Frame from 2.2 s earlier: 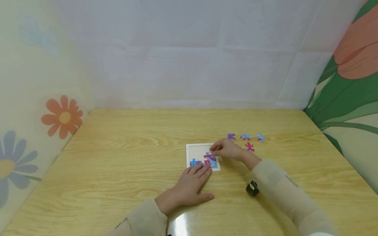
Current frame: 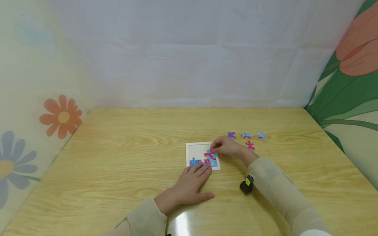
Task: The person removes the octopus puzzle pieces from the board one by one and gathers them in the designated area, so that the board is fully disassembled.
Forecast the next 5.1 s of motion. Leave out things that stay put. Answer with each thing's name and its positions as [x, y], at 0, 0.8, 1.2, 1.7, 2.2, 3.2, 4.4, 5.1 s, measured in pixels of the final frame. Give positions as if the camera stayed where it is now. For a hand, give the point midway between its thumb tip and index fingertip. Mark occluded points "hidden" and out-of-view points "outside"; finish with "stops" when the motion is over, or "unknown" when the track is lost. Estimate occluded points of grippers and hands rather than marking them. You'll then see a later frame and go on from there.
blue puzzle piece with pink stripe: [211, 155] [211, 155] [211, 155] [211, 154] [211, 155] [229, 142] [266, 147] [268, 147]
right hand: [198, 150] [200, 151] [200, 151] [201, 150] [202, 151] [219, 140] [253, 141] [255, 142]

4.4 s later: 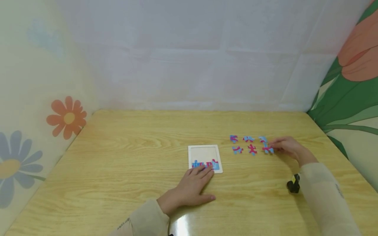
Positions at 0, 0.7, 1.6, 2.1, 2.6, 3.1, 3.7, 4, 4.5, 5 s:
right hand: [255, 145] [257, 145] [231, 139] [201, 149] [188, 154] [187, 157] stops

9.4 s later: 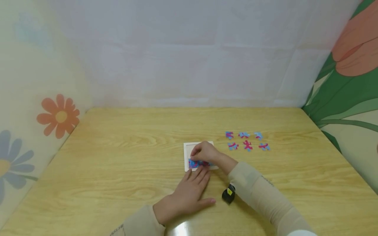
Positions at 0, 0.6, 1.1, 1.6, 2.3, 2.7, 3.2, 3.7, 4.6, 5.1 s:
blue and purple corner puzzle piece: [193, 163] [193, 163] [192, 163] [192, 163] [193, 163] [192, 163] [192, 163] [193, 164] [195, 161] [212, 154]
right hand: [179, 157] [180, 157] [181, 156] [181, 156] [181, 156] [180, 156] [180, 157] [181, 157] [181, 155] [198, 146]

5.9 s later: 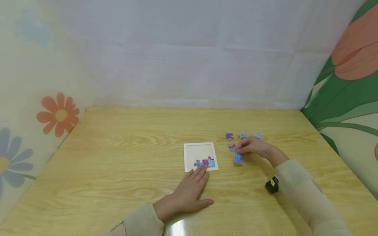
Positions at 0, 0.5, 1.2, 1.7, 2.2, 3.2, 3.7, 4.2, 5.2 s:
right hand: [224, 151] [224, 153] [224, 154] [223, 153] [212, 148] [189, 156] [190, 158] [189, 159] [188, 161]

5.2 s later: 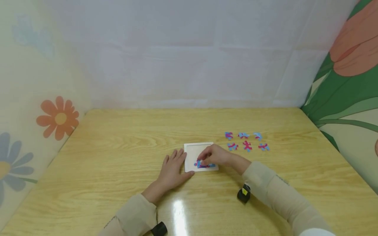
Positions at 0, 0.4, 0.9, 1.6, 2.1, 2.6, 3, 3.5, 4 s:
blue and pink edge puzzle piece: [201, 165] [202, 165] [202, 164] [202, 163] [202, 163] [202, 162] [202, 161] [203, 159] [211, 155]
right hand: [187, 161] [187, 160] [187, 159] [189, 159] [189, 159] [190, 158] [190, 156] [192, 154] [200, 149]

